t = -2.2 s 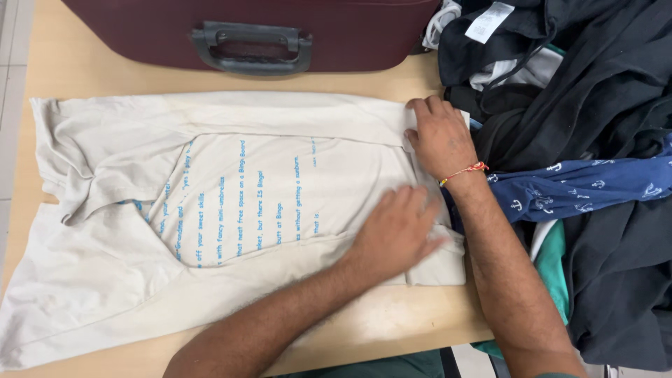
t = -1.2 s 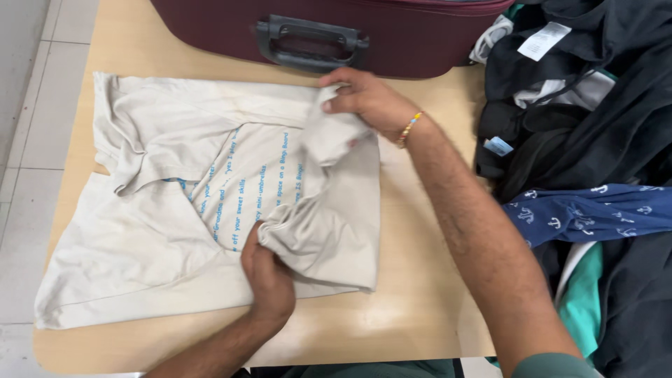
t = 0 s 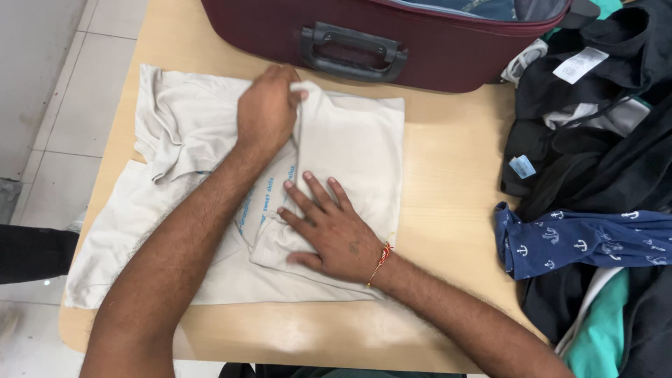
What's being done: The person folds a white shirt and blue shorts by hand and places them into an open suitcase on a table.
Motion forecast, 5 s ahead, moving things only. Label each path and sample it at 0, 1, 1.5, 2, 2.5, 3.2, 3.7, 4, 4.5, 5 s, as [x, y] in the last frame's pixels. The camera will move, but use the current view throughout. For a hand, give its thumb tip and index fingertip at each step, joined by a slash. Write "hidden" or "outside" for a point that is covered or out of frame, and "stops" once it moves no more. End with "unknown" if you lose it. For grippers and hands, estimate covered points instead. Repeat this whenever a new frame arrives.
white T-shirt with blue text: [262, 200] [287, 187] [339, 189] [333, 183] [361, 187] [370, 202] [358, 204] [365, 199] [374, 205] [387, 197]
left hand: [303, 93]/[294, 84] [436, 124]/[427, 117] [451, 95]/[441, 93] [462, 282]/[451, 241] [494, 259]/[489, 249] [345, 246]/[339, 244] [361, 132]/[379, 112] [378, 160]/[389, 132] [358, 183]/[316, 157] [366, 142]/[353, 129]
right hand: [289, 259]/[280, 209] [326, 272]/[315, 252] [352, 285]/[346, 247] [442, 110]/[446, 99] [503, 101]/[498, 96] [389, 75]/[392, 73] [373, 155]/[374, 130] [340, 238]/[345, 189] [424, 193]/[450, 190] [450, 167]/[468, 156]

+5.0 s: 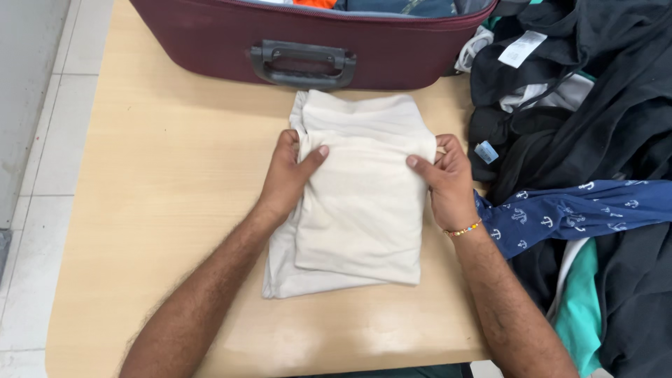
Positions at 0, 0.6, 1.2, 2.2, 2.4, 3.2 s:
white T-shirt with blue text: [355, 194] [391, 115] [357, 187] [359, 179] stops
left hand: [327, 144]/[315, 133] [321, 181]/[332, 149] [361, 185]/[359, 143] [349, 183]/[341, 144] [343, 177]/[332, 138] [329, 196]/[286, 166]
right hand: [411, 157]/[426, 145] [437, 187]/[453, 141] [374, 180]/[372, 145] [359, 180]/[371, 140] [359, 181]/[373, 141] [395, 190]/[425, 165]

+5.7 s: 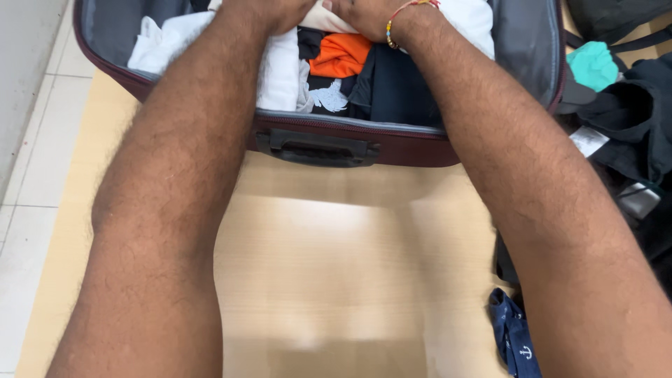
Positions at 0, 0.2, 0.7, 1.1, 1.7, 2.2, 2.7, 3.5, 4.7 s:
white T-shirt with blue text: [320, 16] [339, 22] [349, 151] stops
blue anchor-print pants: [512, 336] [512, 336] [512, 336] [512, 336] [512, 336] [512, 336] outside [498, 237] [367, 259]
right hand: [332, 6]/[344, 10] [348, 41]/[346, 18] [363, 219]/[365, 171] [447, 261]/[450, 235] [515, 367]/[522, 331] outside/[556, 361] [497, 375]/[487, 362] [507, 268]/[514, 256] [387, 350]/[373, 283]

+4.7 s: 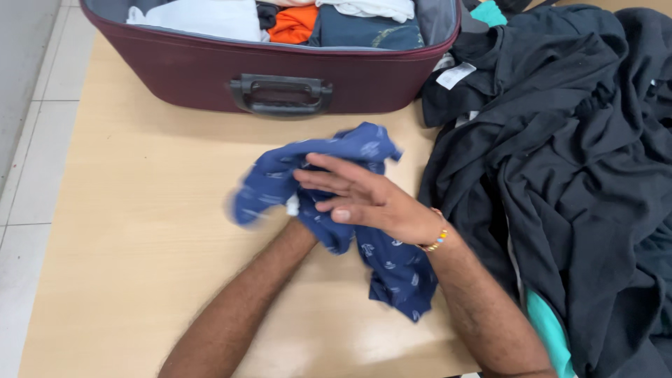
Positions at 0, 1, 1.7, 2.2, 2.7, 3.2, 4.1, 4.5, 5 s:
blue anchor-print pants: [336, 189] [323, 177] [319, 167] [305, 177] [302, 175] [290, 221] [267, 167] [255, 165] [261, 187]
left hand: [363, 191]/[368, 174] [323, 209]/[325, 194] [207, 172]/[218, 157] [230, 180]/[239, 178] [235, 160]/[236, 145] [193, 163]/[188, 169] [231, 157]/[220, 126] [292, 202]/[291, 171] [222, 183]/[218, 155]
right hand: [348, 209]/[332, 163] [352, 203]/[370, 158] [385, 179]/[385, 158] [371, 228]/[360, 214] [369, 167]/[371, 158] [384, 227]/[373, 211] [377, 158]/[382, 144] [370, 234]/[374, 220] [393, 270]/[379, 254]

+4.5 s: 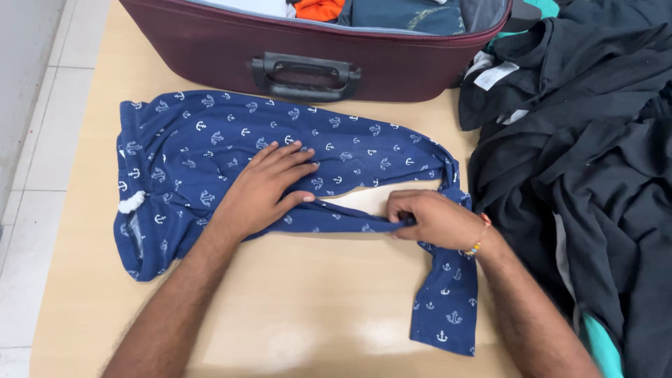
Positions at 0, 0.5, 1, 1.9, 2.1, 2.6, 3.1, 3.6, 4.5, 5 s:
blue anchor-print pants: [284, 163] [288, 187] [290, 193] [285, 190] [291, 185] [286, 184] [286, 186] [280, 185] [290, 183] [277, 184]
left hand: [314, 198]/[313, 165] [242, 174]/[240, 144] [277, 204]/[274, 150] [391, 250]/[394, 226] [362, 240]/[367, 235] [384, 220]/[394, 210] [375, 213]/[390, 190] [378, 215]/[384, 178] [386, 199]/[379, 150] [393, 238]/[398, 181]
right hand: [393, 235]/[398, 221] [417, 276]/[402, 257] [414, 201]/[413, 193] [377, 195]/[362, 153] [392, 188]/[380, 155] [397, 166]/[392, 157] [410, 198]/[400, 192] [418, 189]/[417, 176] [502, 157]/[513, 135] [453, 180]/[447, 160]

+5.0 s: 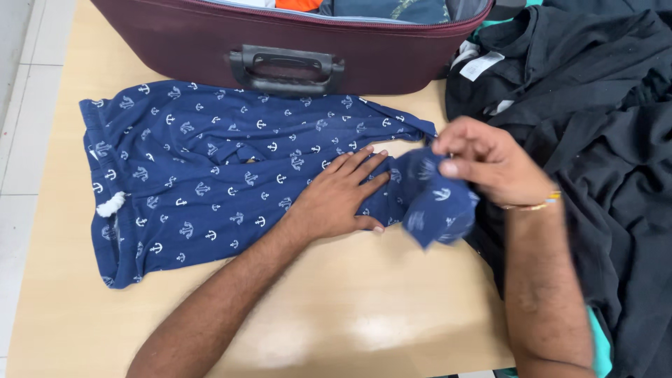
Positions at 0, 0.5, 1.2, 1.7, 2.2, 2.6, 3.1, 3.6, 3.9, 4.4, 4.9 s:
left hand: [383, 231]/[386, 173] [395, 216]/[392, 177] [377, 211]/[354, 213] [273, 162]/[266, 141] [213, 151]/[212, 152] [206, 165]/[197, 156] [279, 211]/[276, 195] [221, 225]/[233, 206] [201, 233]/[217, 206] [174, 257]/[189, 222] [197, 205]/[180, 197]
right hand: [440, 170]/[434, 150] [317, 192]/[298, 155] [395, 146]/[388, 147] [379, 161]/[388, 130] [403, 147]/[400, 130] [374, 170]/[388, 149] [347, 217]/[340, 190] [359, 232]/[348, 196] [387, 235]/[347, 201] [385, 224]/[347, 201] [386, 236]/[351, 212]

